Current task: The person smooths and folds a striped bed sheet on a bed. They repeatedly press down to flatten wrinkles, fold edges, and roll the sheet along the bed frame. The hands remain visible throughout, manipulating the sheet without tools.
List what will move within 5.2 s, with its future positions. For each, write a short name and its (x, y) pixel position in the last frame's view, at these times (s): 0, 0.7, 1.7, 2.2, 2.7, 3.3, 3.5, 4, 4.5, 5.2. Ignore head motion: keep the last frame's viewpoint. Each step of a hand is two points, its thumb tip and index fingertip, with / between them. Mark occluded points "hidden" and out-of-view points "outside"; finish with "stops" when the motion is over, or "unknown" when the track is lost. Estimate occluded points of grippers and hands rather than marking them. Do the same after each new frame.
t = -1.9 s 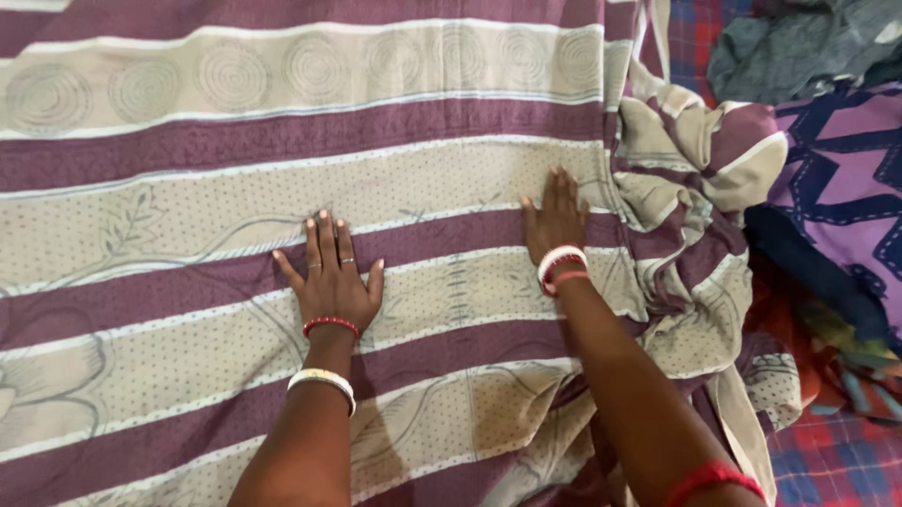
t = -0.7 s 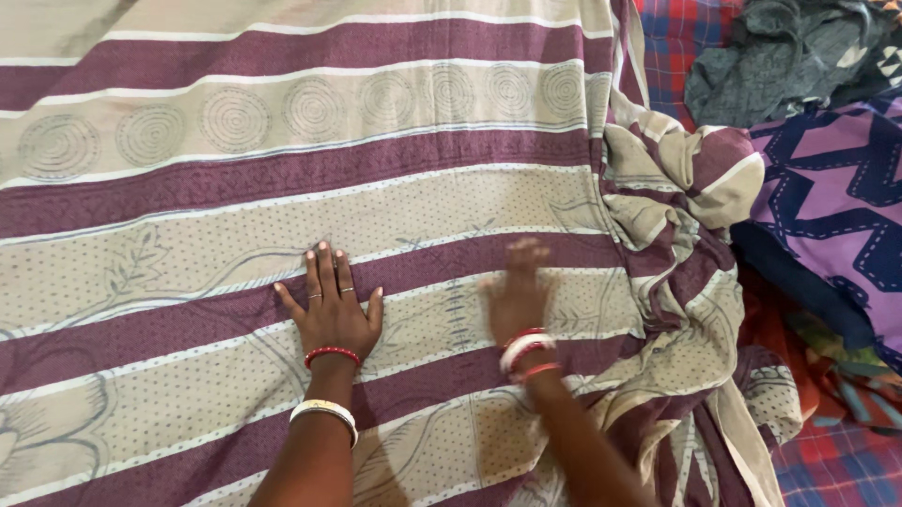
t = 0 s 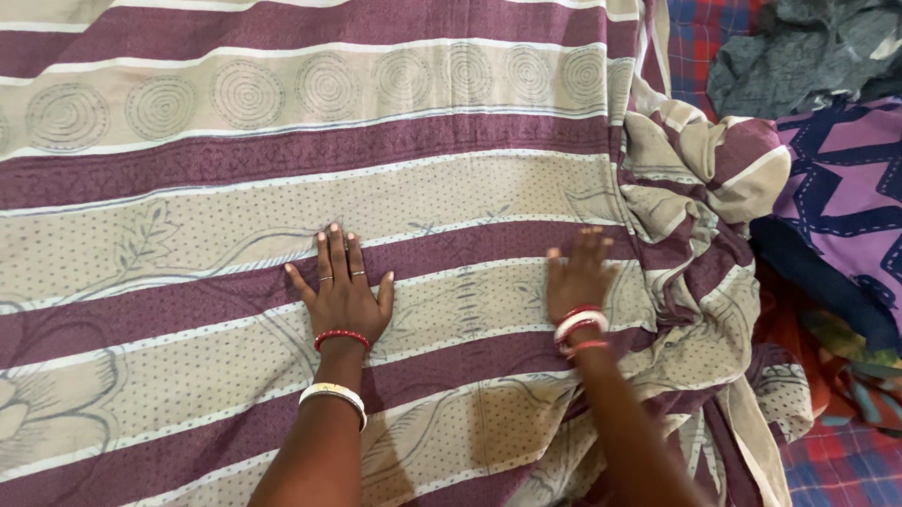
maroon and beige striped bed sheet: (362, 248) (364, 244) (364, 254) (380, 271) (365, 290) (338, 318) (347, 314) (373, 316) (362, 314) (344, 324)
left hand: (387, 275)/(348, 235) (389, 274)/(349, 235) (386, 275)/(347, 236) (408, 266)/(357, 232) (403, 294)/(382, 251) (460, 361)/(426, 315) (475, 364)/(444, 317) (495, 363)/(461, 314) (464, 360)/(428, 311) (465, 369)/(430, 320)
right hand: (548, 253)/(581, 225) (577, 249)/(605, 219) (574, 244)/(605, 217) (459, 304)/(491, 267) (465, 306)/(494, 265) (464, 354)/(486, 309) (558, 355)/(575, 317) (499, 369)/(520, 330) (604, 351)/(631, 318) (554, 378)/(571, 339)

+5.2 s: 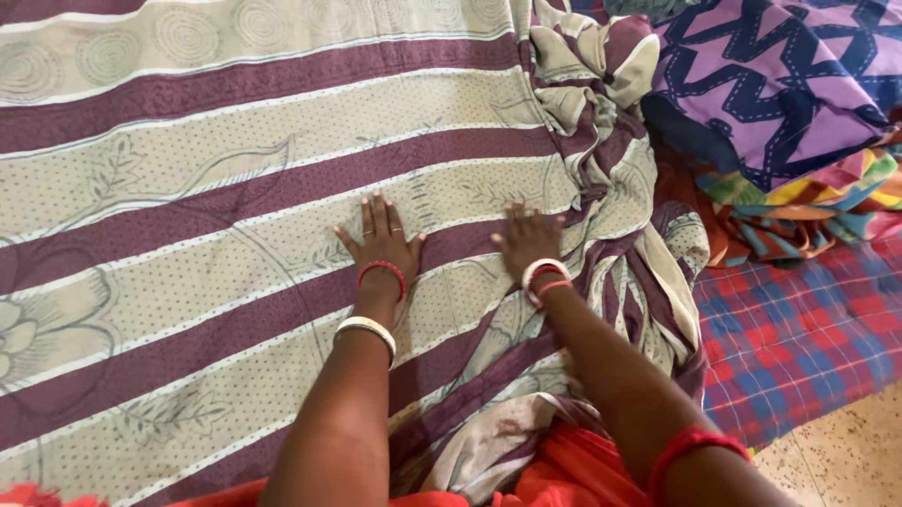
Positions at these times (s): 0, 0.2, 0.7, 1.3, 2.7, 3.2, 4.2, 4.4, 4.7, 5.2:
maroon and beige striped bed sheet: (313, 211) (317, 207) (356, 188) (367, 173) (428, 192) (437, 221) (427, 262) (433, 261) (442, 263) (437, 269)
left hand: (422, 231)/(387, 199) (456, 232)/(427, 200) (548, 241)/(524, 207) (567, 247)/(549, 208) (569, 230)/(567, 194) (554, 233)/(542, 198) (559, 236)/(531, 206) (556, 236)/(530, 204) (561, 242)/(537, 211) (562, 246)/(535, 216)
right hand: (498, 235)/(509, 206) (533, 236)/(554, 210) (535, 271)/(546, 241) (573, 267)/(603, 232) (595, 213)/(615, 175) (578, 224)/(592, 193) (588, 224)/(602, 193) stops

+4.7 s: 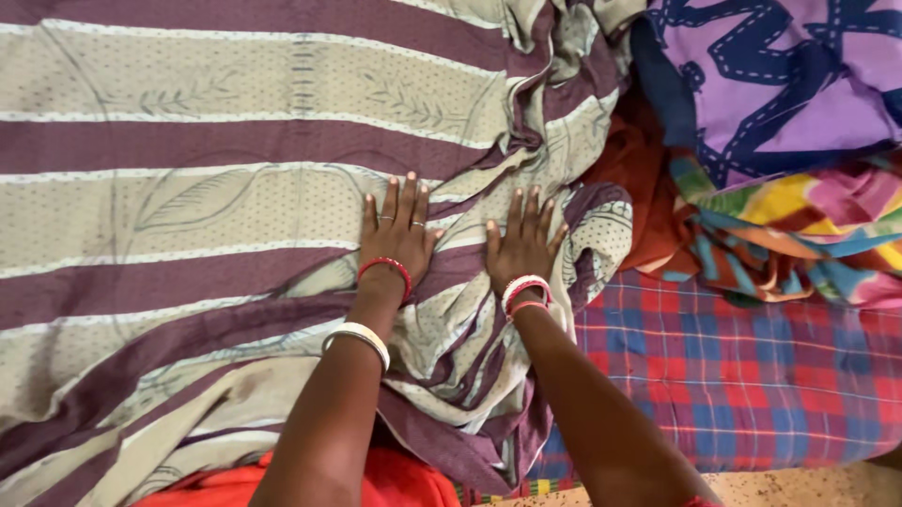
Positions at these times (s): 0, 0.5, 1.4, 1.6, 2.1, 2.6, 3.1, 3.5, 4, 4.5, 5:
maroon and beige striped bed sheet: (275, 211) (268, 216) (296, 218) (298, 225) (291, 228) (244, 269) (254, 271) (251, 266) (254, 268) (242, 265) (244, 284)
left hand: (439, 233)/(422, 186) (438, 236)/(419, 191) (474, 241)/(453, 201) (477, 245)/(460, 208) (458, 274)/(450, 233) (408, 312)/(397, 266) (415, 323)/(401, 276) (431, 323)/(417, 275) (423, 328)/(409, 284) (453, 367)/(433, 318) (397, 363)/(379, 315)
right hand: (489, 227)/(519, 193) (488, 227)/(517, 192) (560, 244)/(582, 211) (565, 257)/(592, 229) (460, 302)/(483, 261) (444, 319)/(467, 279) (468, 318)/(485, 278) (552, 313)/(581, 281) (542, 323)/(568, 289) (613, 337)/(609, 309) (475, 337)/(493, 293)

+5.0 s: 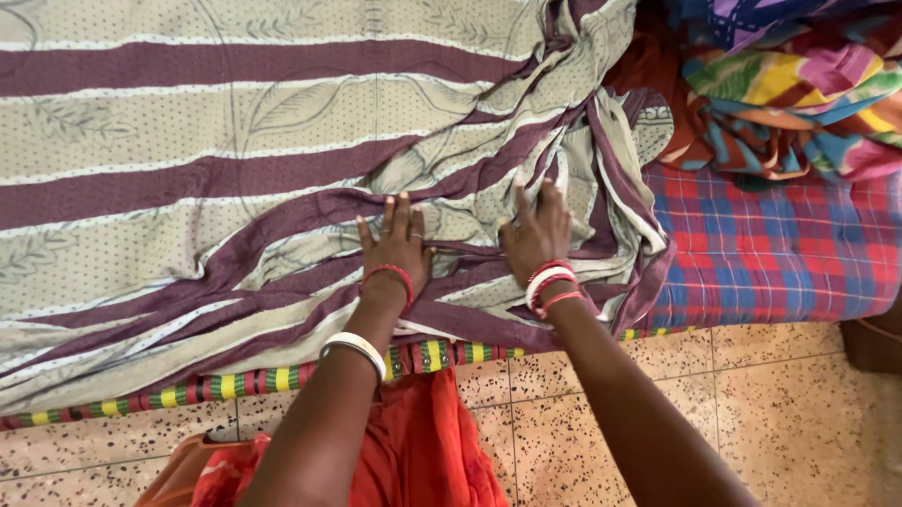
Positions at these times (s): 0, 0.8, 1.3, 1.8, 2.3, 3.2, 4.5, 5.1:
maroon and beige striped bed sheet: (302, 162) (285, 147) (260, 135) (252, 137) (247, 143) (249, 139) (275, 136) (276, 136)
left hand: (431, 248)/(415, 207) (409, 241)/(384, 202) (361, 232)/(341, 198) (346, 217)/(325, 185) (330, 214)/(323, 195) (352, 192)/(341, 164) (348, 183)/(312, 145) (347, 183)/(312, 146)
right hand: (502, 224)/(518, 184) (531, 233)/(532, 212) (431, 227)/(439, 183) (416, 225)/(426, 182) (418, 208)/(424, 173) (409, 171)/(411, 166) (402, 145)/(420, 104) (427, 136)/(440, 95)

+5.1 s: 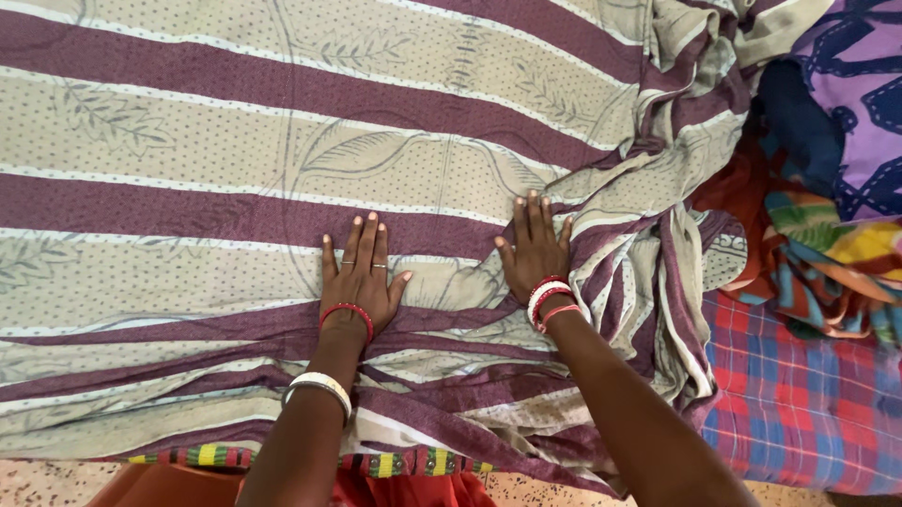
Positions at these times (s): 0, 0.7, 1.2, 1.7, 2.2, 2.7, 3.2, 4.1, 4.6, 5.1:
maroon and beige striped bed sheet: (345, 208) (341, 214) (353, 209) (369, 215) (376, 215) (395, 194) (448, 167) (471, 138) (480, 65) (493, 32)
left hand: (407, 273)/(379, 226) (407, 271)/(379, 225) (410, 269)/(384, 226) (412, 270)/(386, 225) (413, 269)/(388, 225) (453, 259)/(423, 224) (547, 264)/(533, 218) (667, 286)/(643, 238) (768, 319)/(769, 275) (775, 320)/(776, 300)
right hand: (499, 237)/(521, 197) (550, 231)/(564, 217) (541, 238)/(560, 218) (542, 242)/(563, 221) (542, 244)/(565, 220) (544, 248)/(568, 223) (658, 248)/(660, 226) (753, 300)/(753, 290) (832, 326)/(837, 302) (790, 350)/(787, 336)

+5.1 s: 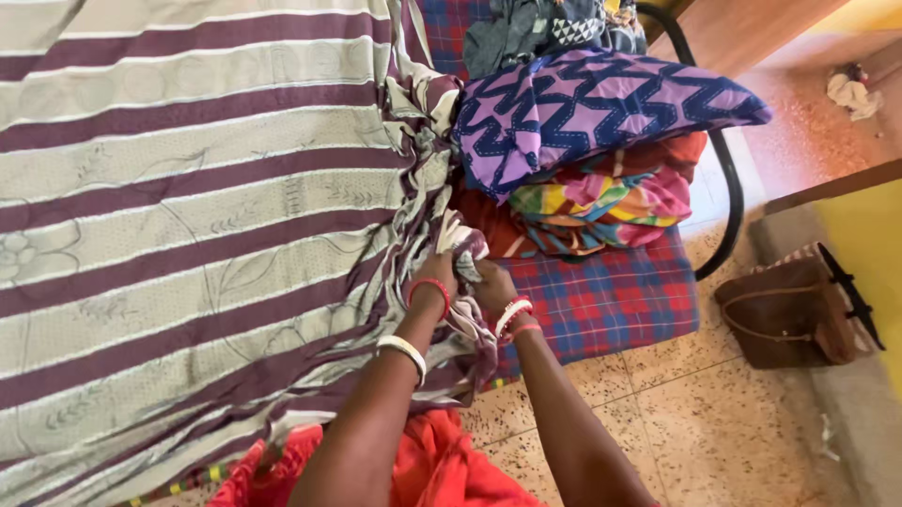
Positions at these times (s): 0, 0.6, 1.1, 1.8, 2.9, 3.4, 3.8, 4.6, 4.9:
maroon and beige striped bed sheet: (225, 225) (226, 242) (230, 244) (226, 244) (247, 249) (259, 247) (243, 245) stops
left hand: (445, 268)/(451, 257) (452, 271)/(438, 244) (433, 258)/(428, 249) (484, 297)/(485, 283) (467, 281)/(463, 274) (483, 242)/(466, 264) (486, 224)/(477, 245) (466, 236)/(458, 237) (463, 218)/(456, 218)
right hand: (466, 277)/(466, 271) (474, 264)/(464, 246) (516, 246)/(524, 236) (478, 290)/(481, 282) (534, 267)/(523, 267) (530, 264)/(533, 244) (454, 262)/(462, 247) (470, 222)/(474, 220) (469, 239)/(458, 220)

